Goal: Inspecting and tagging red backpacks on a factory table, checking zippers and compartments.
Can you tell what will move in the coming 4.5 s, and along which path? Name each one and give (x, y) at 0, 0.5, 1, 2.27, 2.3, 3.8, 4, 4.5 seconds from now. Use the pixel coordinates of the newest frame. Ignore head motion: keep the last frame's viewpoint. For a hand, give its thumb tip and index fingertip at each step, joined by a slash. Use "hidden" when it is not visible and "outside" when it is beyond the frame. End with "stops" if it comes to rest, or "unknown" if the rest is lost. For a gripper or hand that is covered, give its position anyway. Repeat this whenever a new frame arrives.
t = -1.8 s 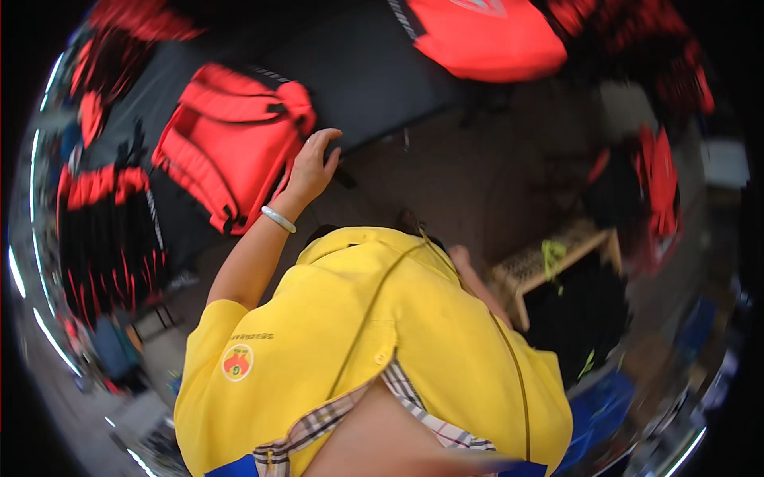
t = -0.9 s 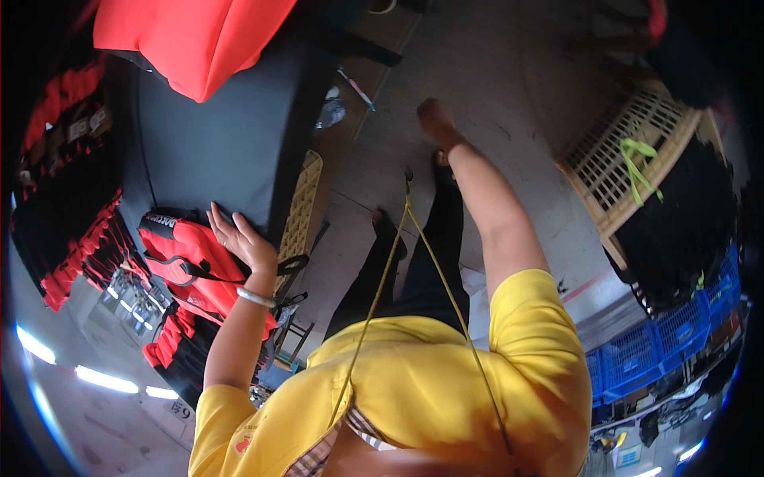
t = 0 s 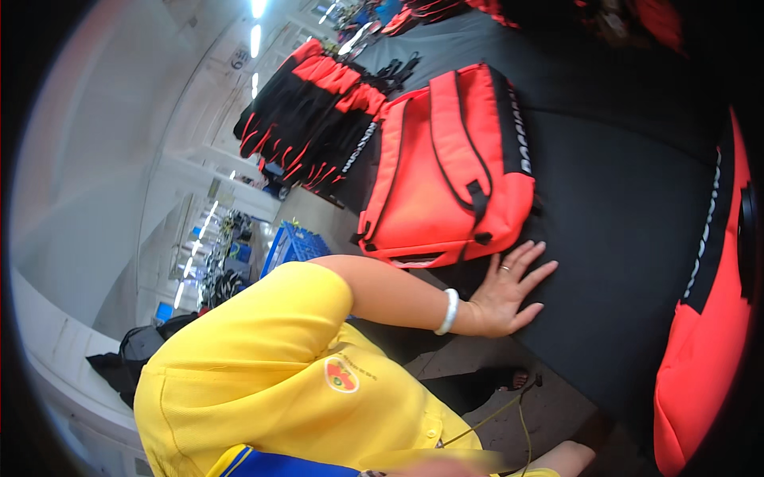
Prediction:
roll of masking tape: hidden hidden (420, 290) (284, 232) (282, 233) (278, 245) stops
left hand: (535, 307)/(552, 262) (545, 304)/(554, 257) (345, 274)/(374, 277) (247, 240)/(292, 211) (246, 244)/(290, 212) (250, 261)/(285, 226) (249, 226)/(295, 222) (234, 251)/(289, 241)
right hand: (585, 396)/(594, 384) (543, 418)/(548, 416) (406, 344)/(412, 318) (300, 246)/(300, 240) (298, 247)/(297, 239) (291, 265)/(289, 246) (288, 270)/(286, 245) (294, 280)/(286, 260)

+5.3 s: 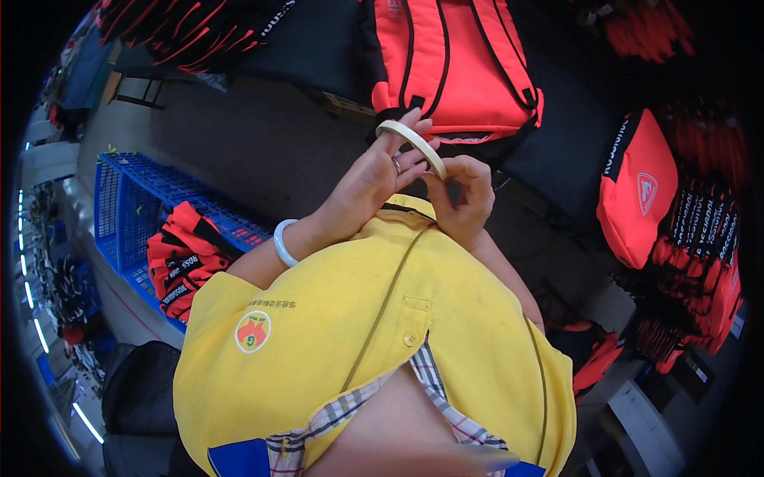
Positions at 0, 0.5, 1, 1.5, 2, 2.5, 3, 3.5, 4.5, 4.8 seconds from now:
red backpack with black-trimmed straps: (451, 63) (451, 63) (451, 63) (451, 63) (451, 63) (451, 63) (451, 63) (451, 63) (438, 52) (447, 52)
roll of masking tape: (412, 149) (406, 157) (403, 157) (400, 156) (398, 161) (400, 154) (402, 169) (385, 153) (367, 56) (378, 52)
small piece of masking tape: hidden hidden hidden hidden hidden hidden hidden hidden (468, 96) (461, 75)
left hand: (417, 202)/(432, 127) (420, 207)/(426, 122) (428, 217)/(432, 128) (422, 209)/(417, 126) (356, 148)/(360, 140) (405, 202)/(401, 193) (411, 215)/(416, 182) (391, 195)/(411, 159) (388, 57)/(382, 52) (409, 60)/(404, 61)
right hand: (418, 176)/(446, 162) (416, 177)/(439, 167) (415, 179)/(433, 170) (412, 184)/(433, 167) (418, 177)/(433, 172) (406, 183)/(439, 160) (415, 182)/(434, 174) (416, 170)/(422, 163) (476, 101)/(474, 99) (472, 75)/(464, 76)

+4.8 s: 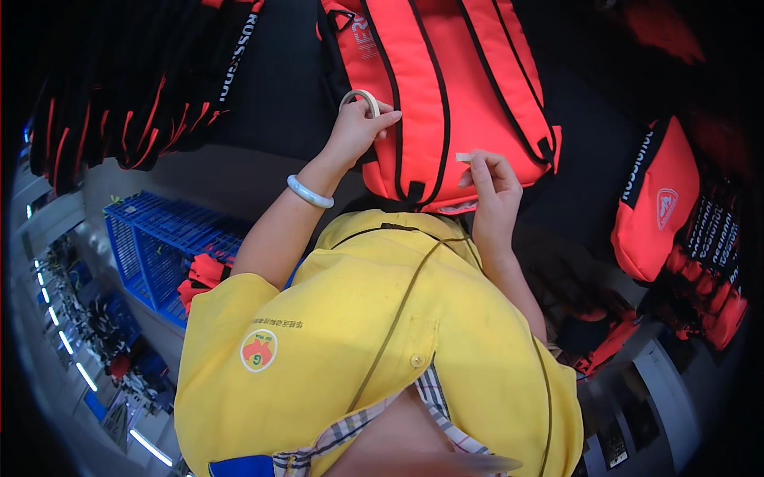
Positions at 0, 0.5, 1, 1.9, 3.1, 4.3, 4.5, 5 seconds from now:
red backpack with black-trimmed straps: (444, 101) (436, 94) (426, 98) (413, 94) (406, 94) (403, 84) (398, 84) (425, 83)
roll of masking tape: (359, 109) (373, 99) (380, 98) (371, 85) (377, 82) (392, 86) (391, 86) (344, 63)
small piece of masking tape: (464, 157) (444, 131) (455, 161) (434, 161) (397, 116) (425, 107) (414, 107) (406, 105)
left hand: (398, 115)/(392, 111) (401, 116)/(400, 116) (398, 120)/(398, 122) (398, 100)/(397, 103) (391, 84)/(401, 96) (409, 105)/(414, 98) (405, 107)/(408, 98) (372, 75)/(368, 59)
right hand: (478, 159)/(469, 157) (452, 129)/(443, 128) (463, 162)/(453, 157) (437, 162)/(430, 160) (403, 121)/(409, 122) (424, 101)/(471, 100) (414, 101)/(461, 99) (473, 131)/(526, 134)

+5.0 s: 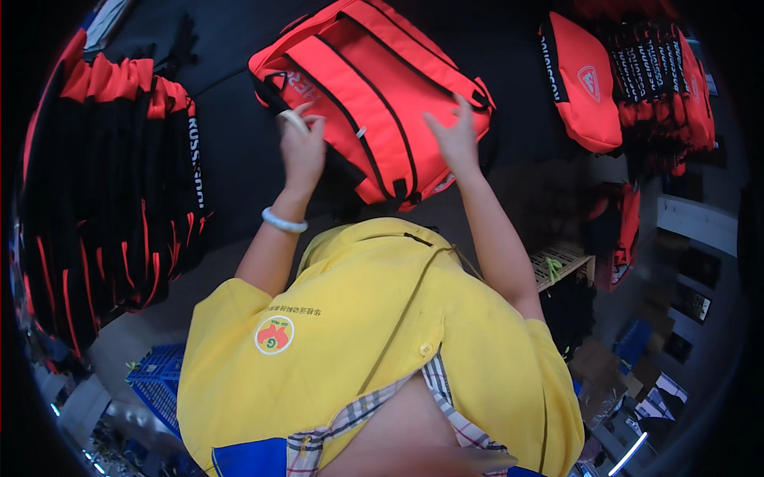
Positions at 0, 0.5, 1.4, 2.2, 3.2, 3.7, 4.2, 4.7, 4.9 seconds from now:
red backpack with black-trimmed straps: (376, 98) (437, 126) (685, 296) (684, 292) (663, 234) hidden hidden hidden hidden
roll of masking tape: (294, 124) (459, 138) (656, 209) (681, 266) (603, 217) (509, 201) hidden hidden hidden
small piece of masking tape: (361, 131) (352, 98) (640, 262) hidden hidden hidden hidden hidden hidden
left hand: (322, 121)/(310, 112) (292, 97)/(301, 97) (650, 229)/(653, 216) (679, 276)/(676, 271) (605, 217)/(599, 217) (495, 271)/(491, 268) (519, 313)/(522, 312) (482, 269)/(481, 268) (467, 273)/(468, 270)
right hand: (423, 120)/(459, 99) (445, 136)/(438, 135) (613, 304)/(614, 303) (639, 330)/(637, 332) (608, 205)/(602, 200) (512, 205)/(509, 207) (437, 213)/(435, 213) (455, 213)/(446, 209) (479, 206)/(470, 208)

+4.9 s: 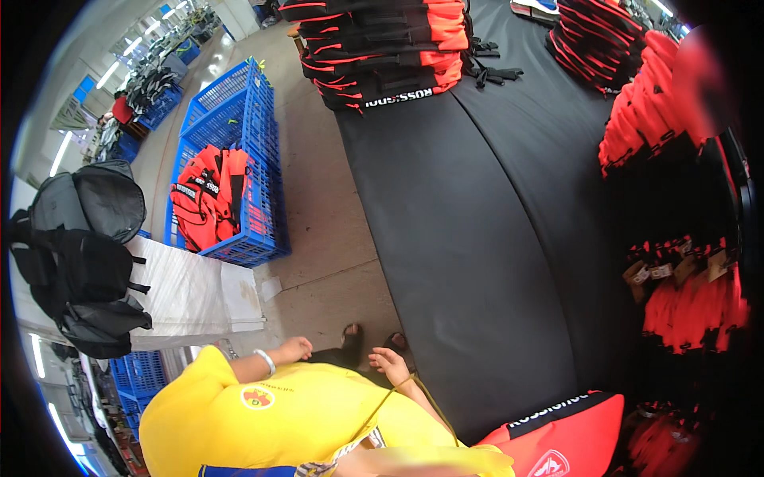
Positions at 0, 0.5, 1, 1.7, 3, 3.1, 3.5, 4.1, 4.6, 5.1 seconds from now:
red backpack with Rossignol logo: hidden hidden outside (445, 110) (474, 242) (466, 232) (436, 180) (443, 177) (445, 174) (437, 176)
left hand: (309, 347)/(311, 349) (315, 132)/(320, 128) outside (407, 78)/(420, 41) (445, 124)/(459, 152) (436, 124)/(452, 150) (391, 161)/(424, 157) (401, 206)/(420, 211) (404, 185)/(424, 186) (386, 208)/(420, 203)
right hand: (376, 356)/(374, 349) (417, 390)/(409, 385) (431, 339)/(442, 334) (486, 174)/(494, 169) (577, 369)/(574, 369) (559, 359)/(558, 361) (406, 248)/(438, 250) (416, 215)/(435, 205) (400, 226)/(420, 216) (403, 204)/(417, 211)

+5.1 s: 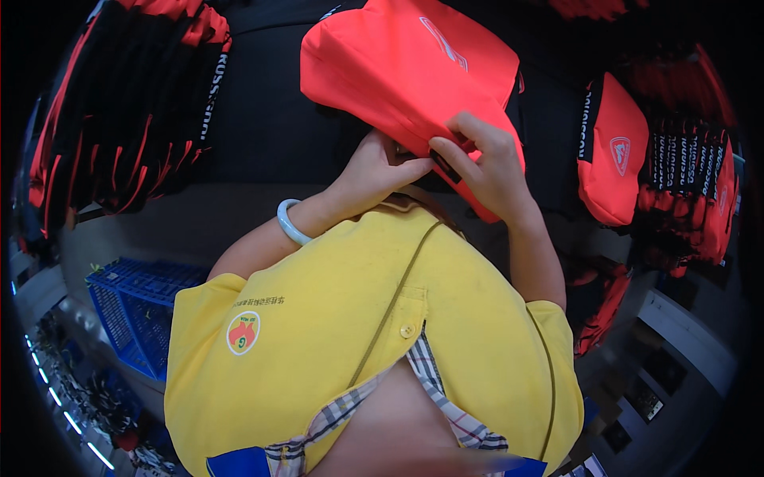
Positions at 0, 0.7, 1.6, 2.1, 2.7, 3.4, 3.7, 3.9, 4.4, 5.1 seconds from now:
red backpack with Rossignol logo: (418, 89) (423, 83) (465, 77) (450, 108) (453, 122) (392, 112) (384, 111) (380, 114) (377, 122) (440, 52)
left hand: (426, 164)/(427, 124) (438, 148)/(435, 131) (345, 158)/(342, 167) (375, 114)/(406, 120) (383, 112)/(409, 115) (272, 149)/(281, 143) (268, 152)/(276, 148) (266, 152)/(274, 148) (270, 166)/(280, 162) (281, 28)/(300, 24)
right hand: (438, 144)/(449, 134) (461, 132)/(478, 134) (608, 100)/(603, 75) (506, 207)/(510, 188) (507, 218)/(506, 212) (482, 169)/(453, 153) (476, 179)/(454, 154) (467, 187)/(446, 157) (481, 190)/(453, 157) (557, 80)/(546, 76)

